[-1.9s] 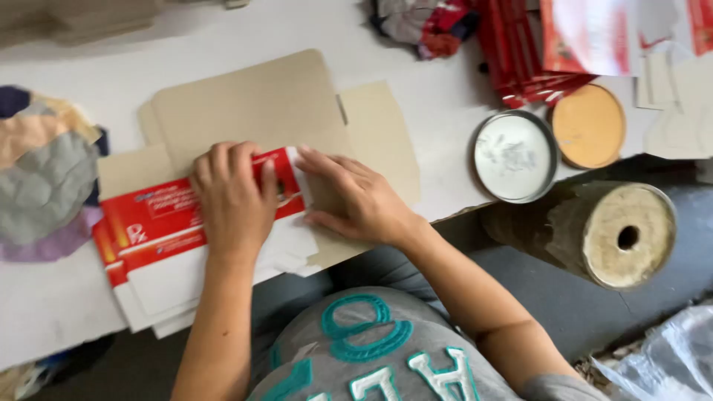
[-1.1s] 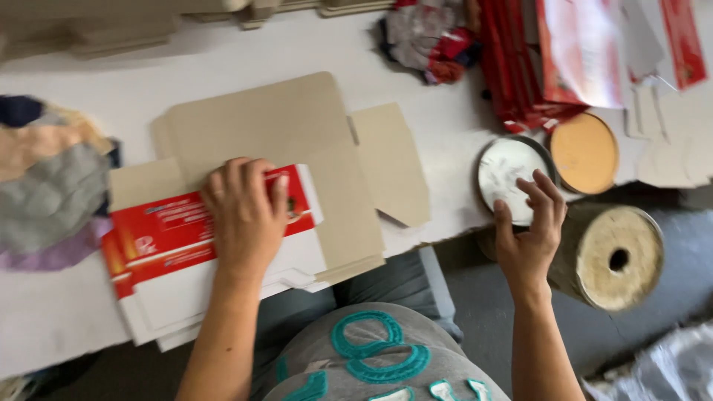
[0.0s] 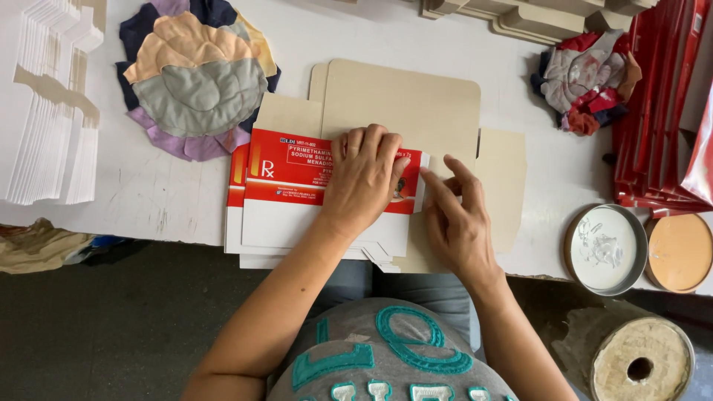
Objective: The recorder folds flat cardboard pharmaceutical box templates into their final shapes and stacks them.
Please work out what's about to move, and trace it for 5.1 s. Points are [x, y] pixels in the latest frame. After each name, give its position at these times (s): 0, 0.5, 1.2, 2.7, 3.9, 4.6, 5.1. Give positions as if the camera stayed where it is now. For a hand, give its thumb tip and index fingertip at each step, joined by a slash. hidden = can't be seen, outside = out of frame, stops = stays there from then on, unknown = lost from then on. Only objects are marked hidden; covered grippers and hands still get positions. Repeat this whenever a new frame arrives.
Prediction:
round patchwork cloth pad: [196, 78] [196, 78] [196, 78] [196, 78] [196, 78] [205, 46] [350, 184]
red and white medicine box template: [379, 167] [377, 166] [381, 164] [359, 166] [360, 164] [366, 159] [363, 164]
left hand: [406, 159]/[395, 144] [404, 159]/[393, 143] [405, 158]/[393, 143] [399, 162]/[383, 146] [403, 166]/[384, 141] [186, 51]/[195, 21] [394, 188]/[405, 148]
right hand: [436, 198]/[425, 169] [432, 206]/[420, 177] [439, 224]/[429, 199] [423, 184]/[432, 141] [383, 222]/[433, 145] [427, 187]/[439, 143] [426, 188]/[437, 144]

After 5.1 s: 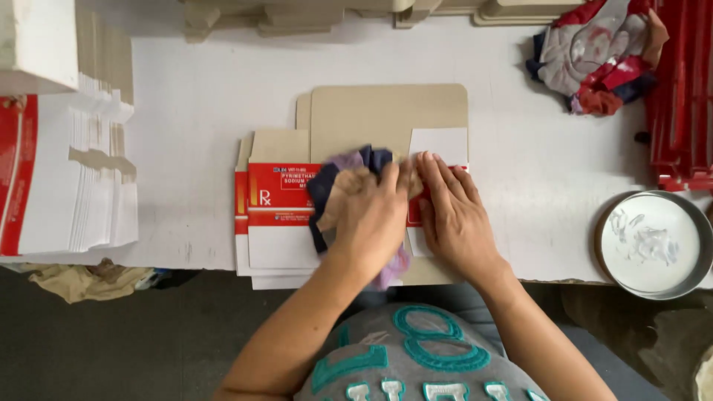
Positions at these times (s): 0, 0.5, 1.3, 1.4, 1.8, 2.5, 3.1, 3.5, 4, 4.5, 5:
round patchwork cloth pad: [351, 200] [282, 158] [206, 133] stops
red and white medicine box template: hidden hidden hidden hidden outside [378, 172] [380, 176] [379, 177] [378, 182] [384, 188] [392, 181]
left hand: [395, 199]/[401, 160] [281, 191]/[297, 150] [408, 195]/[409, 159] [419, 209]/[414, 156] [419, 204]/[416, 152] [357, 183]/[352, 154] [316, 172]/[300, 144] [313, 174]/[297, 145] [398, 163]/[389, 156] [404, 166]/[393, 162] [411, 163]/[398, 160]
right hand: [426, 196]/[428, 152] [411, 207]/[431, 150] [390, 237]/[433, 147] [397, 236]/[436, 135] outside [418, 205]/[445, 137] [403, 236]/[431, 140] [402, 238]/[427, 145] [453, 221]/[486, 169] [611, 261]/[660, 241] [600, 238]/[631, 223]

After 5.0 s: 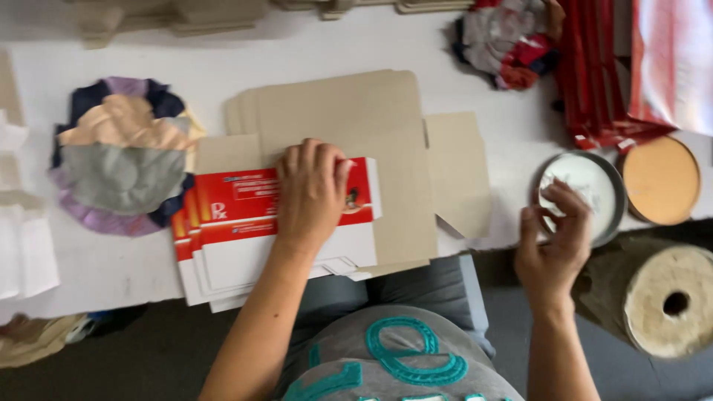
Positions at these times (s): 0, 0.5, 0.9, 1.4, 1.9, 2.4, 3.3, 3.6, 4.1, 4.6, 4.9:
round patchwork cloth pad: [126, 156] [126, 156] [126, 156] [126, 156] [126, 156] [126, 156] [126, 156] [126, 156] [126, 156] [144, 116] [324, 202]
red and white medicine box template: [332, 180] [327, 183] [327, 181] [328, 182] [327, 183] [315, 181] [317, 180] [317, 180] [315, 180] [314, 189] [313, 188]
left hand: [348, 160]/[335, 158] [347, 163]/[335, 160] [345, 163]/[332, 158] [346, 162]/[331, 159] [343, 163]/[331, 162] [342, 168]/[336, 164] [353, 171]/[334, 161] [355, 172]/[336, 160] [343, 173]/[325, 163] [141, 127]/[116, 94] [367, 201]/[351, 163]
right hand: [529, 207]/[551, 189] [379, 182]/[362, 163] [386, 195]/[364, 178] [394, 228]/[369, 208] [468, 190]/[495, 151] [386, 187]/[387, 144] [345, 244]/[370, 142] [345, 245]/[372, 142] [365, 199]/[369, 145] [372, 190]/[366, 148] [380, 192]/[368, 148]

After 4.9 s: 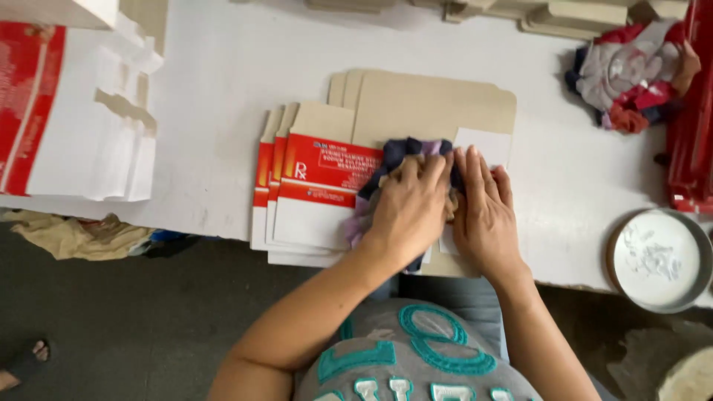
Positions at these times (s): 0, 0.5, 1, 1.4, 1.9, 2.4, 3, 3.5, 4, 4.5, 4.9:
round patchwork cloth pad: [403, 189] [402, 219] [266, 114] [237, 71] stops
left hand: [447, 200]/[444, 159] [444, 240]/[435, 210] [293, 145]/[305, 82] [448, 203]/[449, 157] [450, 213]/[450, 150] [436, 190]/[431, 133] [283, 117]/[287, 93] [331, 139]/[320, 113] [411, 153]/[411, 137] [426, 154]/[420, 135] [431, 154]/[420, 135]
right hand: [463, 195]/[468, 149] [463, 191]/[468, 145] [418, 218]/[469, 144] [417, 228]/[469, 145] outside [455, 253]/[449, 230] [415, 212]/[461, 147] [410, 215]/[460, 148] [415, 219]/[461, 157] [596, 87]/[684, 34] [577, 108]/[667, 68]

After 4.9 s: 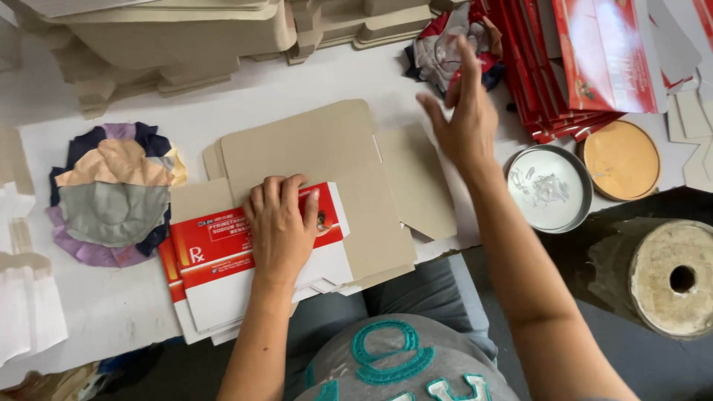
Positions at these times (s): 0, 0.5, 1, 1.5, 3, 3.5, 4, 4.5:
red and white medicine box template: [310, 214] [306, 215] [307, 215] [310, 211] [308, 208] [306, 209] [291, 213] [290, 213]
right hand: [423, 102]/[462, 48] [530, 227]/[563, 197] [521, 222]/[554, 192] [344, 236]/[340, 190] [350, 281]/[348, 239] [436, 196]/[459, 144] [349, 214]/[342, 173] [324, 261]/[332, 173]

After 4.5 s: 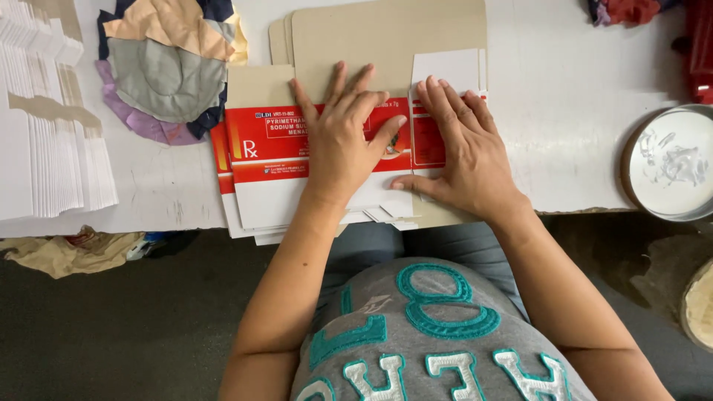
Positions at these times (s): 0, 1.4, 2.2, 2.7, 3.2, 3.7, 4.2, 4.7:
round patchwork cloth pad: [169, 65] [349, 134] [156, 56] [192, 61] stops
left hand: [404, 118]/[384, 101] [397, 144]/[405, 102] [282, 106]/[273, 40] [416, 146]/[407, 87] [415, 148]/[405, 75] [360, 122]/[344, 73] [277, 99]/[276, 86] [311, 111]/[291, 106]
right hand: [391, 186]/[431, 82] [434, 140]/[435, 86] [412, 142]/[435, 73] [419, 132]/[437, 42] unknown

